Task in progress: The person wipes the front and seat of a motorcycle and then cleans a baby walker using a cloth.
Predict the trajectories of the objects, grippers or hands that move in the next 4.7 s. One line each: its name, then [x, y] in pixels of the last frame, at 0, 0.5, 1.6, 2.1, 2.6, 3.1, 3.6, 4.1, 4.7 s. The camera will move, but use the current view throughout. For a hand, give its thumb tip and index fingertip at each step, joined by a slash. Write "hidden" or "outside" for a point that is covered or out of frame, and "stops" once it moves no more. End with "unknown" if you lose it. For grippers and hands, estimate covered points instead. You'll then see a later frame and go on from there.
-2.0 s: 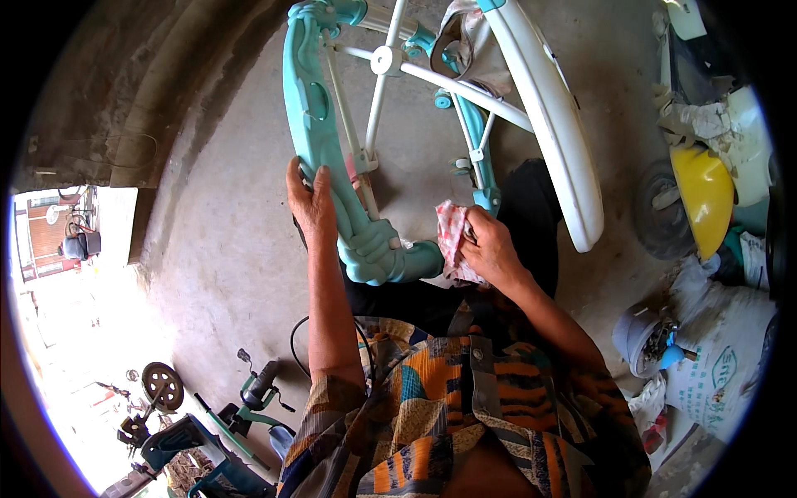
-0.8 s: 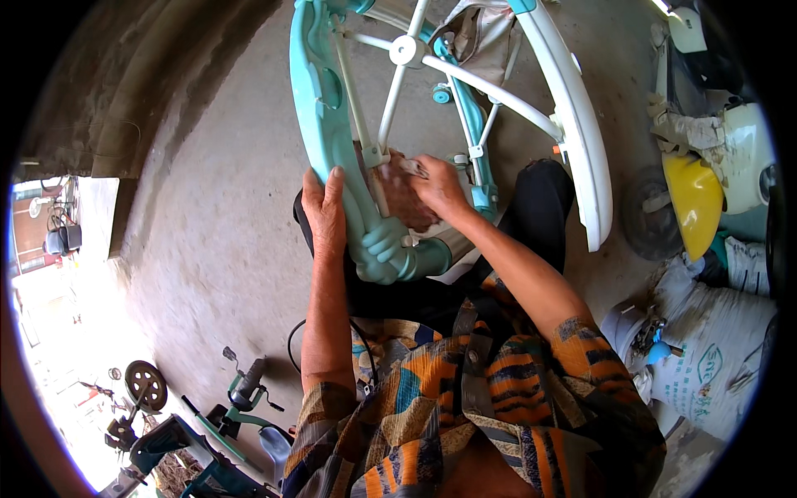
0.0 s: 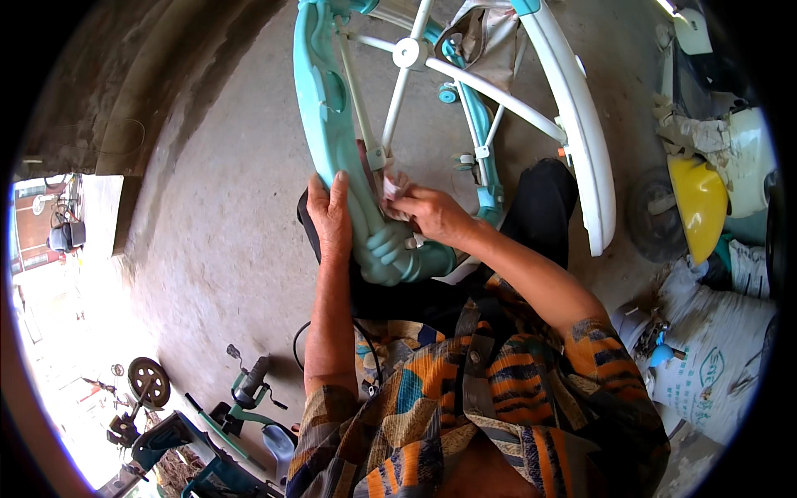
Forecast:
pink and white checkered cloth: [396, 193] [380, 180] [350, 141] [401, 205] [367, 205] [387, 159] [416, 98] [392, 128] [394, 122]
left hand: [339, 174]/[339, 174] [336, 172]/[336, 170] [319, 172]/[342, 173] [317, 174]/[347, 174] [313, 176]/[346, 170] [336, 170]/[349, 177] stops
right hand: [404, 209]/[391, 203] [386, 191]/[373, 178] [357, 156]/[359, 147] [403, 214]/[399, 199] [373, 216]/[363, 196] [397, 178]/[398, 163] [420, 86]/[427, 72] [381, 130]/[383, 121] [386, 123]/[387, 118]

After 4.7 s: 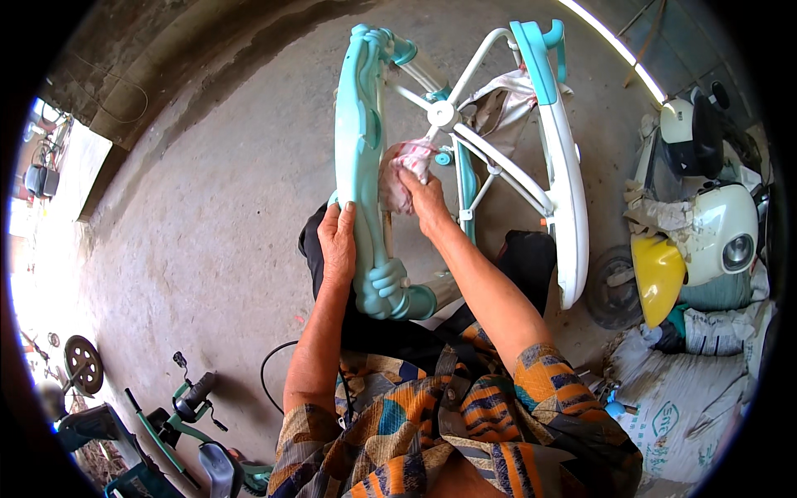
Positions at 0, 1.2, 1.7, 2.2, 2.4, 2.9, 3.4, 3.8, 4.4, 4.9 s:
pink and white checkered cloth: [405, 172] [414, 169] [465, 114] [463, 114] [459, 106] [457, 105] [457, 109] [447, 107] [464, 113] [501, 163]
right hand: [399, 171]/[399, 167] [399, 186]/[403, 198] [448, 137]/[445, 137] [449, 130]/[444, 135] [439, 134]/[444, 131] [436, 124]/[437, 113] [428, 128]/[427, 111] [439, 137]/[433, 130] [483, 162]/[481, 152] [525, 203]/[521, 186]

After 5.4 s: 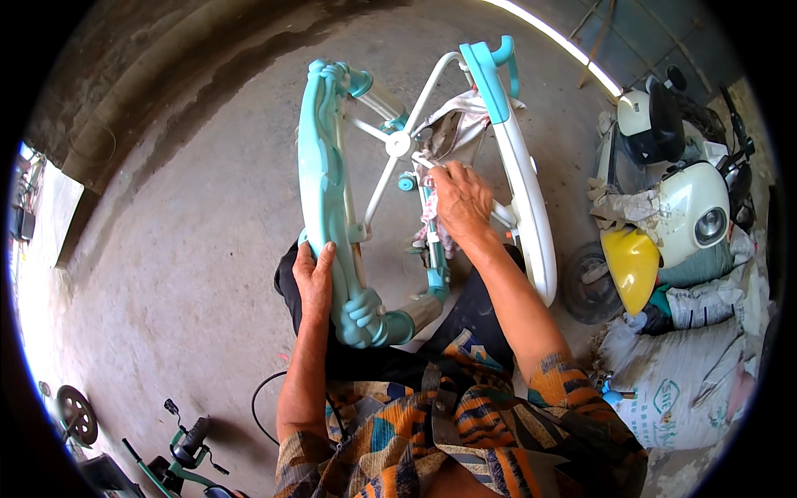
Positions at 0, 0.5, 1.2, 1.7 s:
pink and white checkered cloth: [433, 218] [419, 147] [418, 122] [381, 173]
left hand: [330, 244]/[325, 242] [329, 246]/[325, 253] [331, 253]/[325, 259] [331, 246]/[328, 249]
right hand: [438, 183]/[439, 178] [438, 104]/[429, 92] [429, 62]/[429, 61] [377, 127]/[377, 130]

